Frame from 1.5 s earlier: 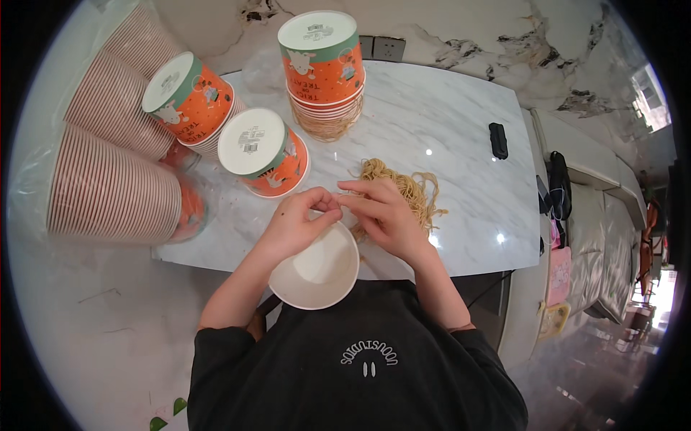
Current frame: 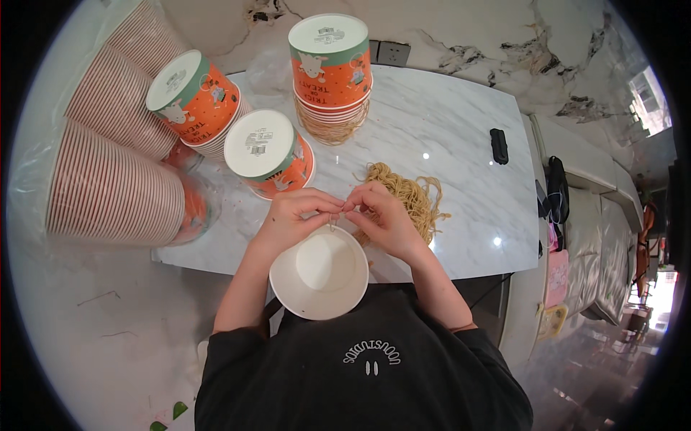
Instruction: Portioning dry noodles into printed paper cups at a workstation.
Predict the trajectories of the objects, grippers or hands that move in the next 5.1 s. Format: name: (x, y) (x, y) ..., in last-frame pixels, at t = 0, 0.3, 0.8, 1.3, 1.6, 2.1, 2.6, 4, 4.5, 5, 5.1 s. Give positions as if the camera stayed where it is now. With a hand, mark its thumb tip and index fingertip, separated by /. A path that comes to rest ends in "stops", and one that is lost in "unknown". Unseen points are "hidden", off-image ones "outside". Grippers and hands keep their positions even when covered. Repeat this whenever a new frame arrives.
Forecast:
paper cup with white interior: (318, 270) (319, 271) (318, 273) (329, 273) stops
strand of tan twine: (338, 215) (339, 217) (334, 224) (334, 219) (335, 222) (337, 221) (339, 219) (341, 211) (355, 216) (360, 216) (361, 216)
left hand: (332, 220)/(338, 211) (330, 223)/(335, 215) (325, 227)/(322, 223) (326, 211)/(331, 213) (328, 217)/(332, 213) (326, 211)/(333, 215) (330, 205)/(336, 216) (343, 210)/(343, 203) (343, 223)/(346, 215) stops
right hand: (349, 218)/(350, 210) (348, 225)/(351, 217) (342, 228)/(347, 221) (341, 224)/(342, 215) (343, 226)/(340, 215) (345, 221)/(348, 215) (345, 219)/(348, 213) (342, 219)/(342, 212) (367, 219)/(365, 212) (377, 220)/(376, 210) (379, 218)/(378, 209)

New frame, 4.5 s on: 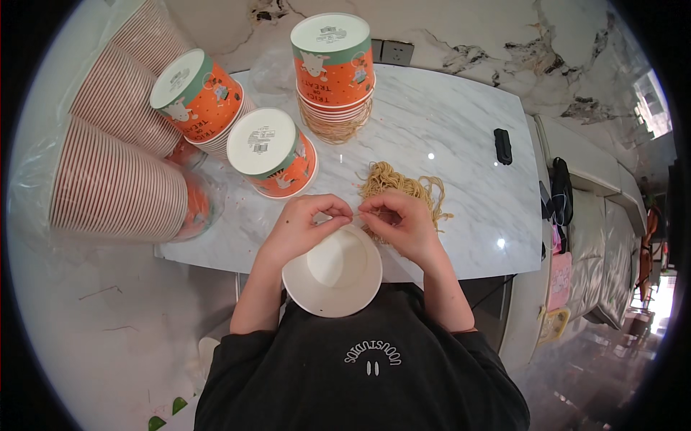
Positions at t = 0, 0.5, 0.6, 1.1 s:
right hand: (368, 218)/(367, 211) (378, 219)/(377, 209) (380, 217)/(380, 208) (382, 213)/(383, 208)

